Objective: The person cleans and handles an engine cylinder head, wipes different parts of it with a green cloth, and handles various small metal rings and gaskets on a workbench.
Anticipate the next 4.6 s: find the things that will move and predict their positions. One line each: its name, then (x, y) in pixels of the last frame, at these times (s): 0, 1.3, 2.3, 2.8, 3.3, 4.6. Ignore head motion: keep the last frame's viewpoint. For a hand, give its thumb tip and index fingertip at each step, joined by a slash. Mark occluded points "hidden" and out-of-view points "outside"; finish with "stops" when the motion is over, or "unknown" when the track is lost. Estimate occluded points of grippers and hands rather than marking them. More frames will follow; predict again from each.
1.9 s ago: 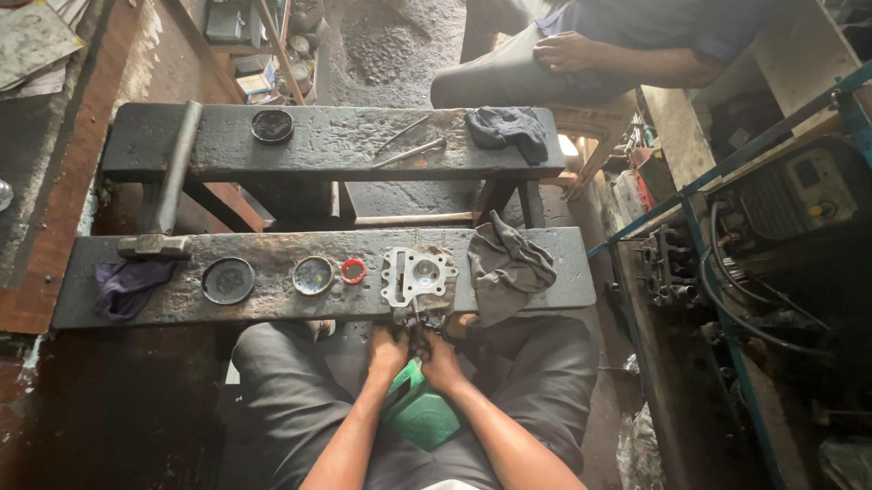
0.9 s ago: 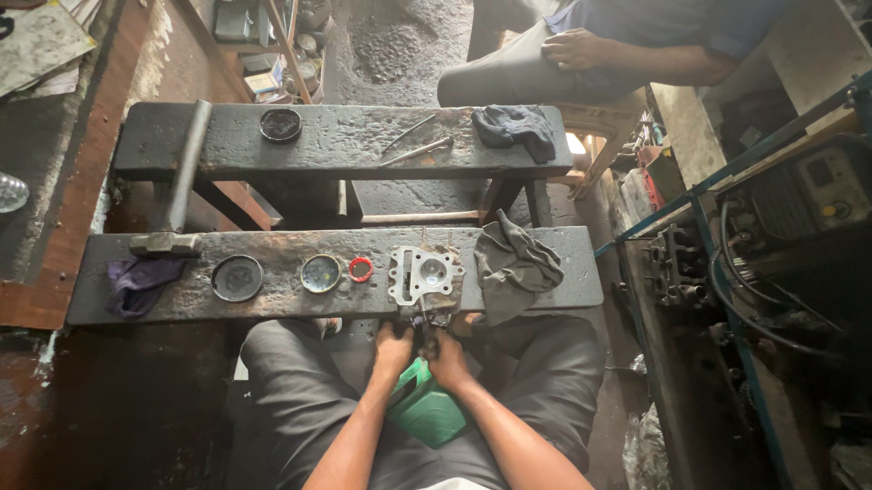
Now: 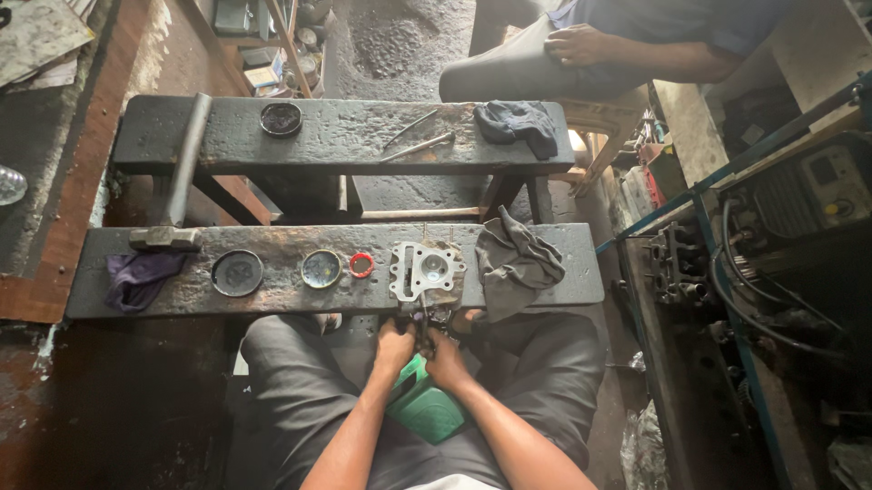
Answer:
left hand: (412, 324)/(403, 321) (411, 323)/(404, 322) (409, 333)/(402, 330) (410, 330)/(402, 322) (425, 332)/(424, 329) (428, 333)/(412, 334)

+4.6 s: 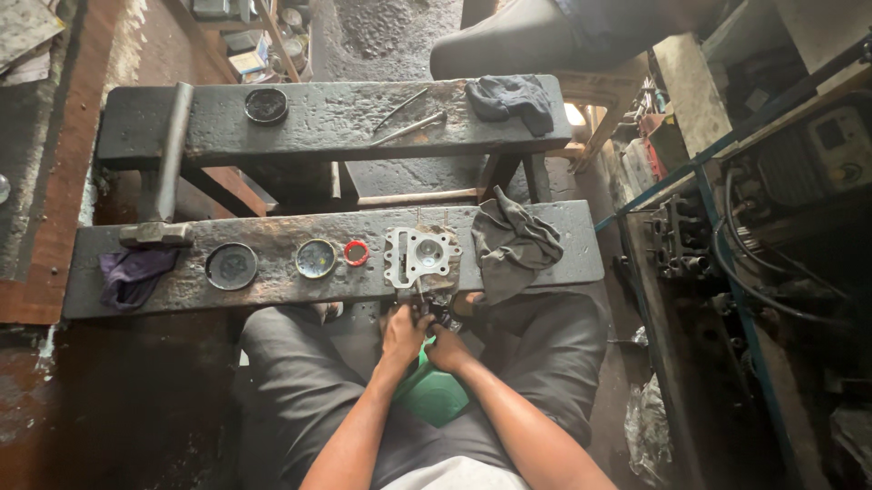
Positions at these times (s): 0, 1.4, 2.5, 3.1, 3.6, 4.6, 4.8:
left hand: (430, 318)/(414, 319) (412, 312)/(405, 308) (411, 312)/(397, 307) (410, 313)/(401, 308) (409, 311)/(395, 304) (408, 313)/(401, 306) (408, 312)/(400, 308)
right hand: (428, 347)/(430, 334) (426, 336)/(425, 327) (420, 334)/(426, 312) (420, 338)/(426, 319) (428, 343)/(418, 313) (420, 337)/(428, 318) (416, 340)/(424, 328)

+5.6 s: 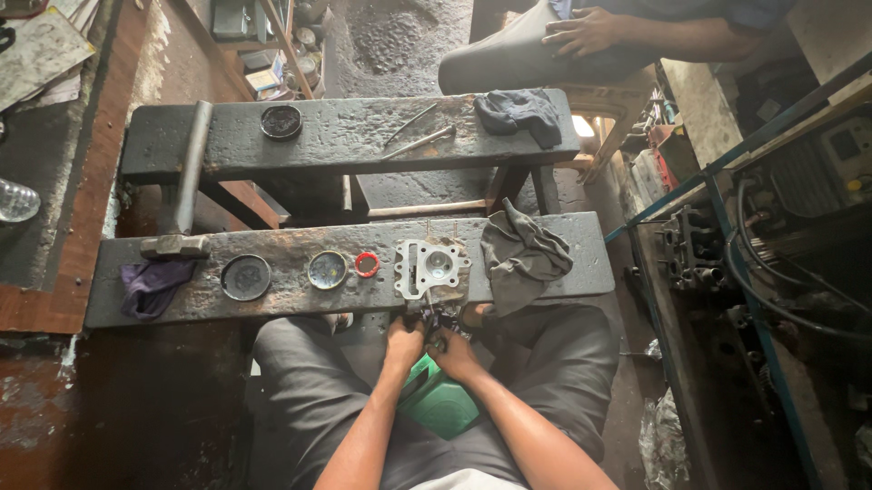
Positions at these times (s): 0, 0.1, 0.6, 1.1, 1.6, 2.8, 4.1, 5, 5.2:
left hand: (420, 321)/(413, 317) (419, 321)/(413, 316) (420, 322)/(414, 318) (419, 323)/(413, 319) (426, 329)/(417, 320) (434, 324)/(430, 321) (435, 326)/(425, 323) (440, 330)/(414, 311) (427, 323)/(426, 319)
right hand: (427, 349)/(434, 341) (428, 350)/(434, 342) (428, 350)/(433, 341) (427, 350)/(430, 341) (428, 352)/(433, 336) (432, 356)/(434, 345) (445, 318)/(439, 311) (457, 313)/(457, 312) (444, 319)/(441, 318)

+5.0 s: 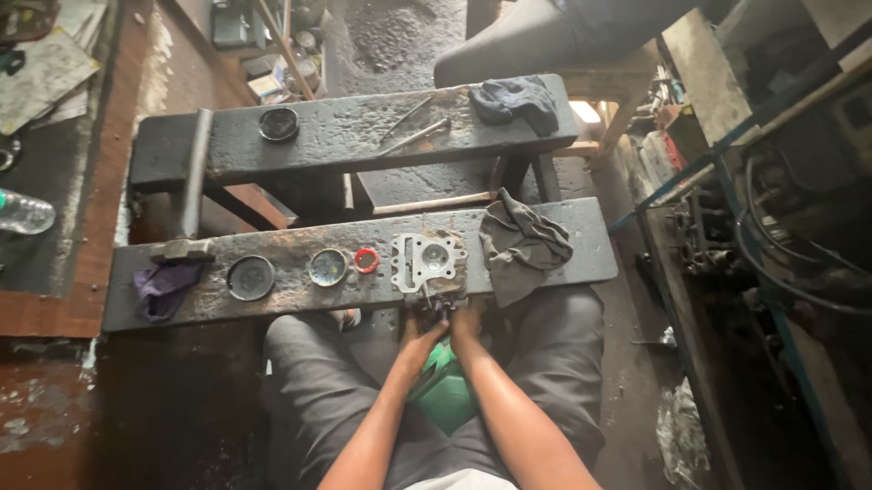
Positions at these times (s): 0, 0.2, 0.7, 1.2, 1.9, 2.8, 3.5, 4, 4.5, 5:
green plastic jug: (443, 389) (447, 397) (467, 376) (466, 376) (449, 391) (458, 391) (442, 410) (441, 409) (437, 402) (430, 401)
dark rod-shaped lapping tool: (439, 313) (434, 319) (433, 327) (432, 327) (431, 318) (433, 335) (437, 336) (442, 335) (445, 326) (442, 326)
left hand: (443, 321)/(418, 303) (432, 315)/(432, 311) (423, 326)/(443, 327) (423, 320)/(436, 318) (420, 324)/(436, 330) (427, 336)/(442, 339) (432, 345)/(447, 345) (434, 345)/(448, 341) (430, 337)/(443, 335) (426, 336)/(438, 331)
right hand: (462, 304)/(463, 303) (449, 310)/(447, 309) (466, 293)/(459, 293) (440, 320)/(439, 323) (443, 312)/(440, 317) (448, 320)/(440, 324) (471, 304)/(462, 308) (477, 299)/(468, 302) (478, 289)/(467, 291) (471, 295)/(462, 298)

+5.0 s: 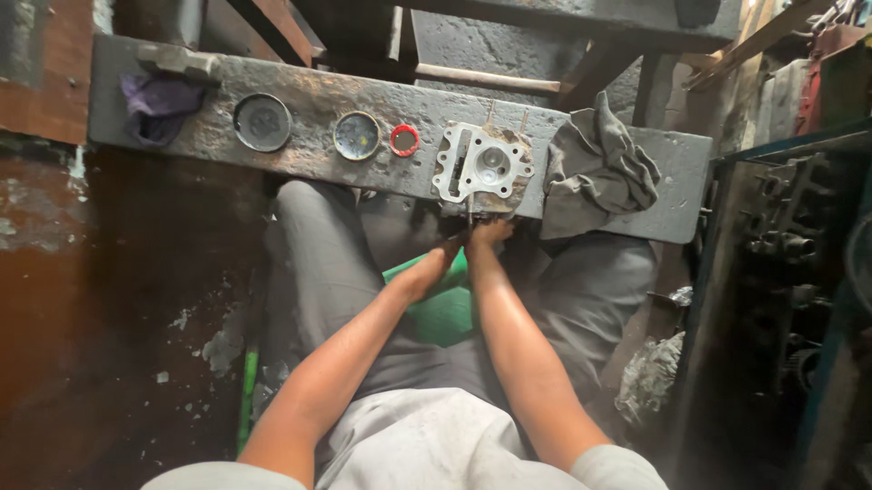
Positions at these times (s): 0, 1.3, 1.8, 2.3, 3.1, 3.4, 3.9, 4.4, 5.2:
green plastic jug: (439, 302) (467, 301) (468, 293) (440, 300) (440, 306) (441, 307) (443, 308) (447, 320) (448, 319)
left hand: (450, 240)/(463, 236) (458, 237)/(463, 239) (461, 227)/(468, 237) (399, 222)/(390, 217) (373, 188)/(348, 151) (372, 186)/(348, 151) (373, 188)/(349, 153) (465, 249)/(465, 197) (484, 248)/(472, 193)
right hand: (510, 205)/(496, 204) (466, 234)/(456, 232) (454, 234)/(446, 233) (490, 214)/(492, 205) (462, 255)/(465, 232) (455, 255)/(461, 236) (455, 255)/(459, 237) (453, 256)/(462, 239) (457, 256)/(461, 247)

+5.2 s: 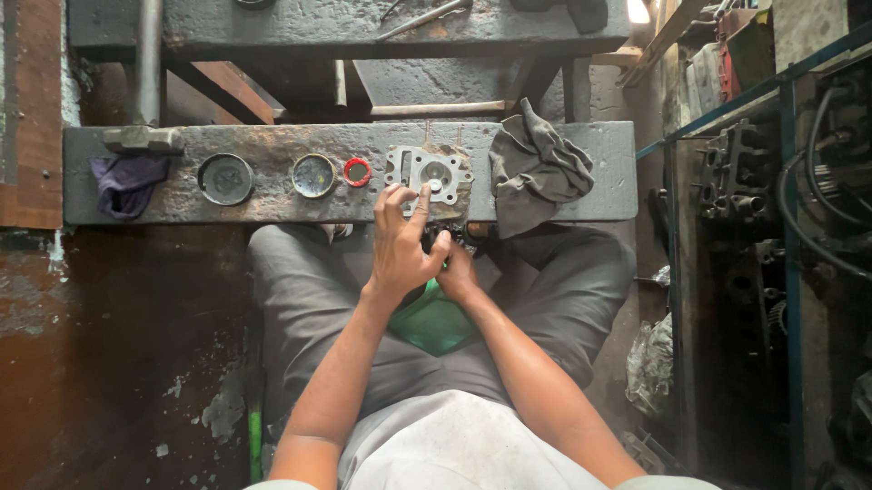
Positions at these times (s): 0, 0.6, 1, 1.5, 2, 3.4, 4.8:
green plastic jug: (431, 320) (431, 321) (427, 318) (433, 327) (454, 330) (434, 310) (453, 307)
left hand: (444, 235)/(425, 186) (438, 236)/(422, 190) (448, 237)/(427, 189) (477, 218)/(447, 171) (531, 179)/(519, 170) (433, 242)/(425, 238) (423, 238)/(431, 235)

